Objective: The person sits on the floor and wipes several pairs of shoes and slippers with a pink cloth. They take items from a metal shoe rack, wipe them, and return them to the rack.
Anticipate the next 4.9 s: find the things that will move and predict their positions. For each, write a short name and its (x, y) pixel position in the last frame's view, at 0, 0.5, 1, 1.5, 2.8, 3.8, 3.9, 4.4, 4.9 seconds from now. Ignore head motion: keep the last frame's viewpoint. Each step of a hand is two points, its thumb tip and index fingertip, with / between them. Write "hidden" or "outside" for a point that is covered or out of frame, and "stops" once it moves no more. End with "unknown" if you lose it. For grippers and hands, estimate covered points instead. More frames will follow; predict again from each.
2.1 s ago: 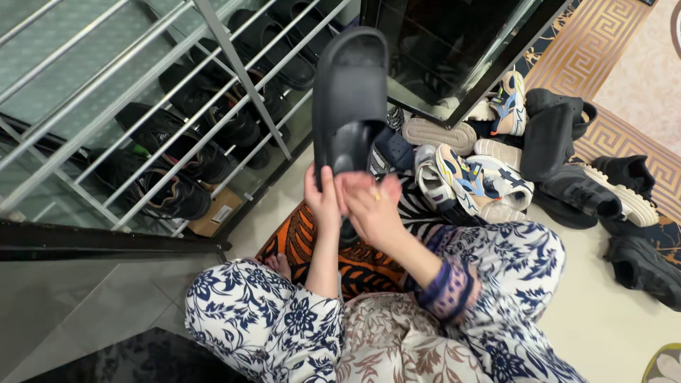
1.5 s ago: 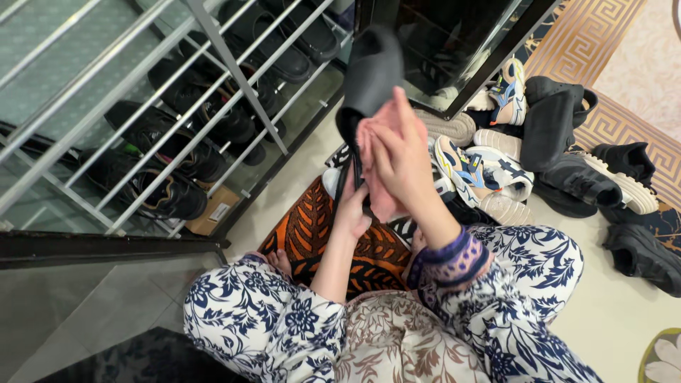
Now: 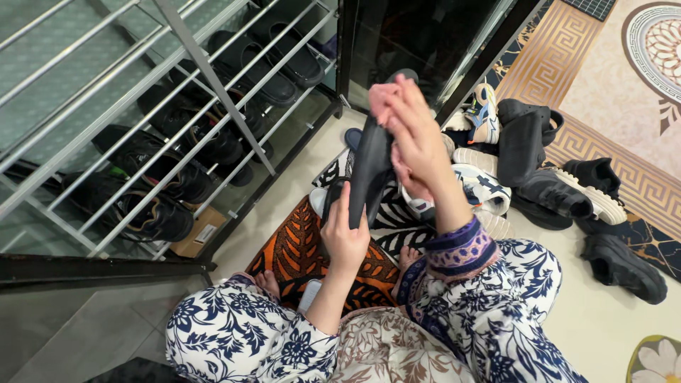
pink cloth: (392, 117) (395, 159) (428, 127) (395, 166) (439, 187) (365, 186) (367, 185) (367, 182) (439, 145)
black slide sandal: (372, 151) (373, 161) (379, 180) (338, 187) (342, 196) (302, 209) (305, 208) (317, 206) (332, 200)
left hand: (359, 206)/(344, 182) (361, 201)/(348, 187) (340, 207)/(330, 190) (373, 201)/(368, 194) (335, 195)/(342, 190) (339, 210)/(339, 203) (337, 209)/(338, 202) (367, 215)/(367, 212) (344, 208)/(346, 199)
right hand: (393, 122)/(388, 96) (395, 116)/(383, 109) (426, 128)/(420, 93) (404, 146)/(399, 151) (409, 189)/(410, 160) (364, 213)/(353, 191) (368, 216)/(353, 197) (364, 210)/(357, 177) (384, 163)/(385, 122)

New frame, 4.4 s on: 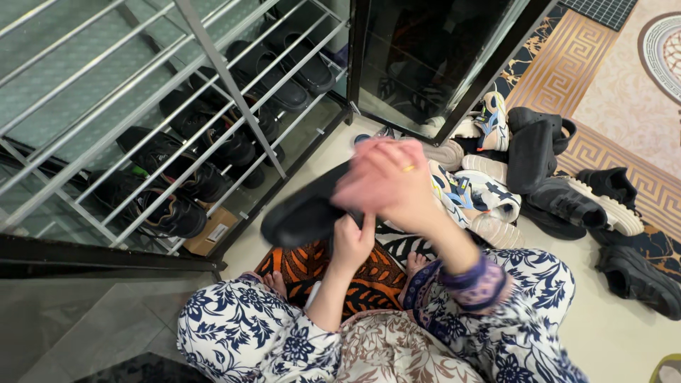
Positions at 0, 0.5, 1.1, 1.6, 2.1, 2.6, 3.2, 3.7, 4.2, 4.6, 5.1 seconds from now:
pink cloth: (372, 179) (446, 143) (375, 182) (377, 188) (375, 176) (419, 139) (382, 127) (383, 208) (405, 162) (434, 144) (367, 171)
black slide sandal: (321, 202) (337, 197) (322, 206) (324, 207) (318, 196) (330, 191) (346, 187) (332, 178) (368, 171) (364, 168) (373, 166)
left hand: (372, 212)/(371, 209) (349, 204)/(351, 196) (362, 206)/(366, 204) (368, 210)/(365, 223) (360, 202)/(361, 198) (356, 194)/(360, 195) (350, 203)/(351, 176) (300, 185)/(325, 163) (363, 202)/(352, 188) (357, 203)/(351, 187) (370, 210)/(345, 183)
right hand: (368, 207)/(362, 173) (390, 159)/(392, 119) (382, 163)/(380, 182) (398, 193)/(375, 158) (387, 169)/(395, 142) (404, 139)/(403, 115) (372, 151)/(369, 124) (394, 197)/(384, 177) (383, 176)/(397, 146) (429, 144)/(432, 133) (369, 168)/(376, 164)

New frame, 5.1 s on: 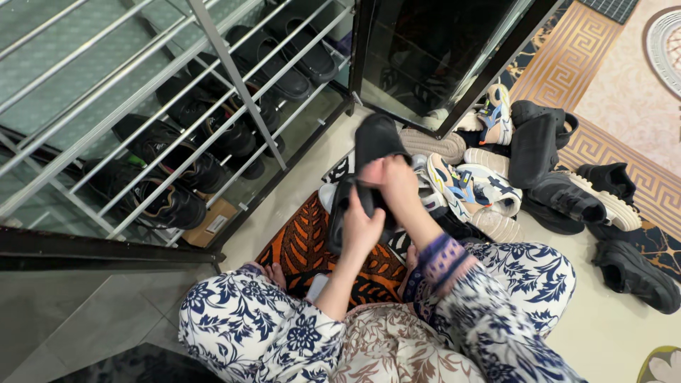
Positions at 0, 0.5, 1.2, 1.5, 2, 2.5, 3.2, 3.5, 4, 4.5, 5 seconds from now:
pink cloth: (375, 170) (393, 161) (377, 150) (375, 201) (371, 217) (378, 173) (387, 117) (442, 160) (348, 254) (363, 259) (400, 244)
black slide sandal: (381, 165) (383, 153) (376, 132) (361, 142) (373, 124) (350, 132) (377, 160) (358, 148) (314, 193) (326, 220) (193, 250)
black slide sandal: (340, 215) (340, 215) (340, 215) (340, 215) (340, 215) (340, 215) (340, 215) (340, 215) (340, 215) (354, 217) (291, 297)
left hand: (378, 210)/(352, 183) (383, 209)/(360, 178) (365, 197)/(347, 167) (359, 202)/(341, 173) (344, 183)/(339, 166) (367, 188)/(361, 172) (373, 202)/(354, 180) (352, 196)/(336, 184) (307, 217)/(296, 214) (311, 234)/(297, 227) (177, 324)/(160, 303)
right hand: (377, 167)/(384, 163) (374, 146)/(374, 123) (365, 172)/(363, 150) (358, 141)/(365, 111) (398, 239)/(385, 229) (382, 192)/(382, 184) (405, 109)/(398, 97) (448, 129)/(442, 117) (342, 222)/(335, 229) (361, 229)/(373, 231) (369, 198)/(378, 199)

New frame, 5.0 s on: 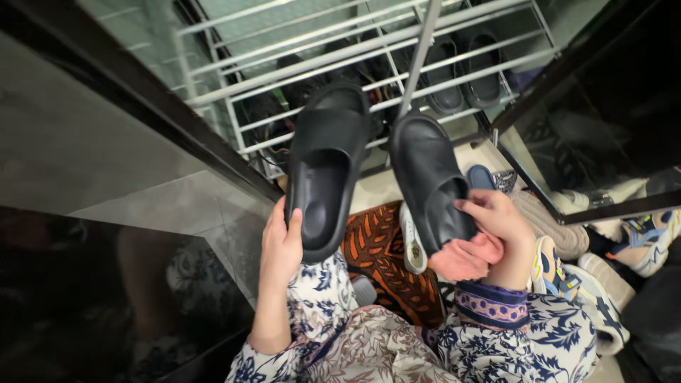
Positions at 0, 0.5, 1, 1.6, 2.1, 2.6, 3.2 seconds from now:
pink cloth: (466, 256) (342, 123) (320, 92) (322, 87) (275, 100) (313, 71) (307, 97)
black slide sandal: (326, 170) (245, 63) (233, 53) (227, 33) (242, 35) (236, 22) (235, 43)
black slide sandal: (431, 183) (298, 32) (283, 26) outside outside outside outside
left hand: (296, 210)/(288, 195) (251, 100)/(230, 99) (271, 86)/(243, 74) (279, 94)/(258, 77) (289, 112)/(273, 86) (285, 91)/(268, 82) (277, 69)/(262, 73)
right hand: (459, 205)/(465, 212) (344, 70)/(360, 78) (314, 48)/(330, 48) (327, 45)/(324, 45) (232, 50)/(228, 46) (334, 46)/(337, 35) (309, 75)/(299, 69)

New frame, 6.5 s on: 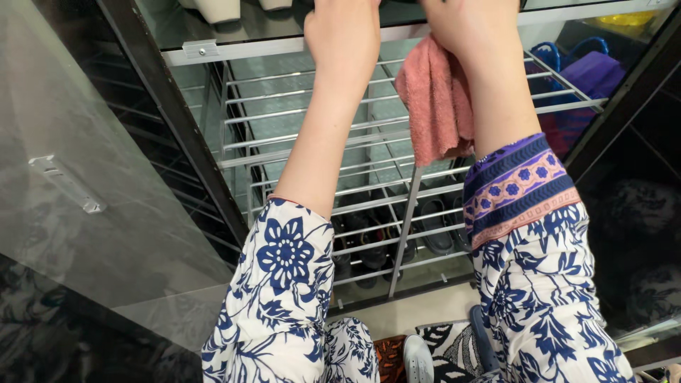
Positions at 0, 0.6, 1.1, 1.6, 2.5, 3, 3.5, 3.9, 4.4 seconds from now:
pink cloth: hidden (468, 81) (411, 137) (433, 305) (455, 312) (484, 348) (494, 328) (482, 341) outside
dark gray slide sandal: (436, 223) (436, 223) (436, 223) (436, 223) (448, 258) (487, 313) (488, 340) (489, 314) (479, 317)

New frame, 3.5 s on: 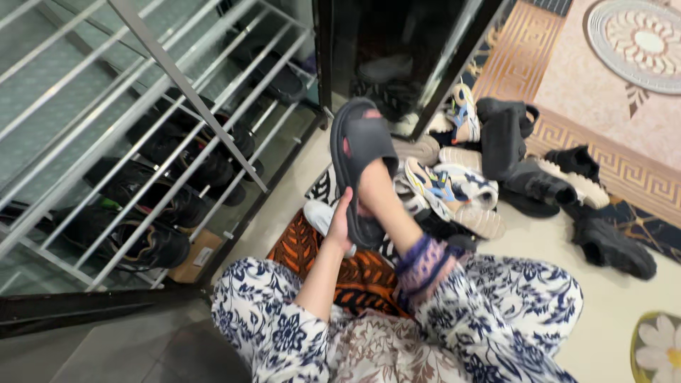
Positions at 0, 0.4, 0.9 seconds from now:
pink cloth: (364, 160) (365, 179) (366, 240)
dark gray slide sandal: (363, 170) (354, 151) (353, 162)
left hand: (345, 189)/(370, 189) (337, 188)/(372, 188) (327, 186)/(368, 185)
right hand: (352, 164)/(349, 140) (363, 200)/(359, 178) (370, 240)/(364, 223)

